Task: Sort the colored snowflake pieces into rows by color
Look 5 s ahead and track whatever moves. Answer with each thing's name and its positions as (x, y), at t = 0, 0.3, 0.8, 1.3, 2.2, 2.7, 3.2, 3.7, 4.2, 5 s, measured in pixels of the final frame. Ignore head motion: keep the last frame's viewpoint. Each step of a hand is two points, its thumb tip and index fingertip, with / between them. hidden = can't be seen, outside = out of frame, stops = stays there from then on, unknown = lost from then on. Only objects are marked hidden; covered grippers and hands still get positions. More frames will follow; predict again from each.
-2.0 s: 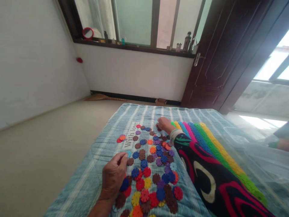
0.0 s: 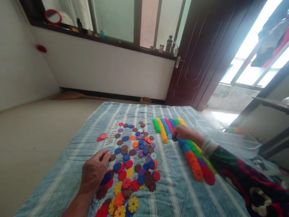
pale blue snowflake piece: (154, 156) (154, 156) (154, 156) (154, 156) (154, 156) (154, 157) (154, 156) (171, 139) stops
right hand: (179, 136)/(174, 137) (177, 138)/(173, 140) (177, 136)/(174, 137) (177, 137)/(173, 137) (142, 133)/(140, 132) (155, 157)/(156, 156) (156, 158)/(157, 156) (173, 139)/(173, 138) (171, 138)/(170, 136) (147, 155)/(147, 152)

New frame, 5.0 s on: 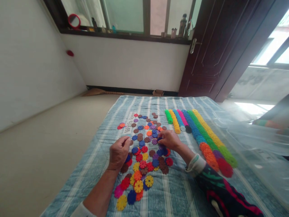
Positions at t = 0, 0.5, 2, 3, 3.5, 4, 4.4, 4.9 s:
dark blue snowflake piece: (159, 138) (167, 140) (166, 139) (183, 129) (181, 128) (183, 130) stops
left hand: (129, 139)/(131, 139) (145, 139)/(147, 140) (166, 139)/(166, 139) (164, 141)/(163, 144) (153, 137)/(151, 142) (149, 139)/(148, 143) (144, 145)/(143, 150) (149, 156)/(148, 161)
right hand: (159, 141)/(159, 139) (167, 141)/(170, 143) (167, 139)/(166, 138) (185, 129)/(183, 130) (183, 129)/(181, 128) (192, 130)/(189, 129) (180, 153)/(179, 156) (180, 152)/(178, 154)

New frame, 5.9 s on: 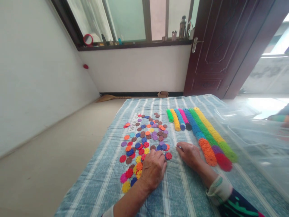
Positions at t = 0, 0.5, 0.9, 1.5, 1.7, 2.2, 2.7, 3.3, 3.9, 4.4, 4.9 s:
small stack of dark blue snowflake pieces: hidden hidden (160, 148) (162, 146) (162, 146) (165, 145) (165, 152) (173, 144) (170, 151) (169, 146) (182, 125)
left hand: (165, 162)/(165, 162) (165, 167)/(167, 166) (161, 158)/(162, 162) (159, 148)/(159, 147) (158, 147)/(159, 148) (163, 145)/(164, 147) (154, 159)/(154, 161) (166, 155)/(167, 157) (167, 153)/(166, 153) (171, 149)/(168, 148) (167, 146)/(166, 149)
right hand: (178, 147)/(178, 150) (178, 147)/(177, 149) (173, 146)/(172, 149) (164, 148)/(164, 147) (165, 146)/(163, 146) (165, 146)/(164, 146) (165, 152)/(167, 154) (172, 144)/(175, 146) (170, 151)/(172, 152) (170, 146)/(170, 145) (184, 128)/(182, 127)

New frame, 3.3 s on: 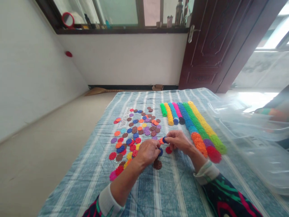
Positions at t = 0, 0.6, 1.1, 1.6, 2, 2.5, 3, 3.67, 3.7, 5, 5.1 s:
small stack of dark blue snowflake pieces: (165, 140) (161, 147) (161, 143) (175, 120) stops
left hand: (158, 151)/(159, 153) (159, 149)/(157, 149) (163, 145)/(159, 145) (158, 142)/(157, 145) (152, 138)/(152, 142) (134, 130)/(135, 133) (133, 130)/(133, 133) (136, 134)/(137, 137) (136, 134)/(137, 137) (140, 135)/(139, 134) (140, 135)/(139, 134)
right hand: (164, 140)/(167, 141) (162, 148)/(164, 148) (161, 143)/(162, 142) (177, 123)/(175, 122) (176, 123)/(172, 120) (177, 123)/(174, 122) (176, 122)/(175, 118) (169, 144)/(170, 148) (169, 143)/(170, 148) (158, 131)/(157, 131) (159, 132)/(158, 131)

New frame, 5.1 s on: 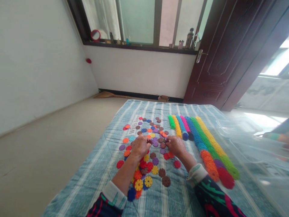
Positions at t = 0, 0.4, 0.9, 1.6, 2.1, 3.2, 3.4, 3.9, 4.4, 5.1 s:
small stack of brown snowflake pieces: (149, 142) (152, 148) (153, 155) (157, 152) (162, 170) (166, 163) (170, 161) (172, 158) (172, 160) (190, 135)
brown snowflake piece: (166, 181) (166, 181) (166, 181) (166, 181) (166, 181) (167, 179) (171, 162) hidden hidden hidden
left hand: (149, 144)/(148, 143) (153, 149)/(152, 151) (152, 156)/(153, 157) (156, 153)/(155, 153) (158, 169)/(161, 170) (163, 165)/(164, 164) (166, 162)/(168, 161) (173, 158)/(174, 159) (173, 161)/(170, 157) (183, 133)/(184, 134)
right hand: (167, 143)/(166, 142) (164, 140)/(162, 140) (165, 140)/(161, 140) (166, 140)/(162, 138) (167, 142)/(164, 141) (168, 180)/(169, 180) (172, 166)/(173, 166) (172, 160)/(169, 158) (172, 161)/(169, 161) (190, 136)/(187, 136)

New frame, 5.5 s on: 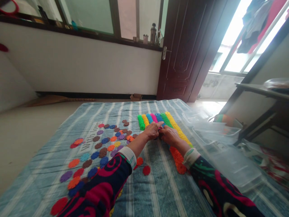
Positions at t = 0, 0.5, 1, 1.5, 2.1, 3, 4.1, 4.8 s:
small stack of brown snowflake pieces: (160, 135) (160, 135) (160, 134) (160, 135) hidden hidden (161, 144) (161, 144)
left hand: (159, 133)/(164, 125) (158, 132)/(163, 129) (154, 133)/(158, 127) (153, 138)/(155, 134) (152, 139)/(153, 136) (147, 141)/(149, 135) outside outside
right hand: (161, 137)/(158, 135) (161, 135)/(159, 134) (162, 136)/(160, 132) (161, 137)/(159, 133) (159, 138)/(159, 136) (159, 139)/(158, 139) (138, 192)/(139, 198) (102, 207)/(99, 212)

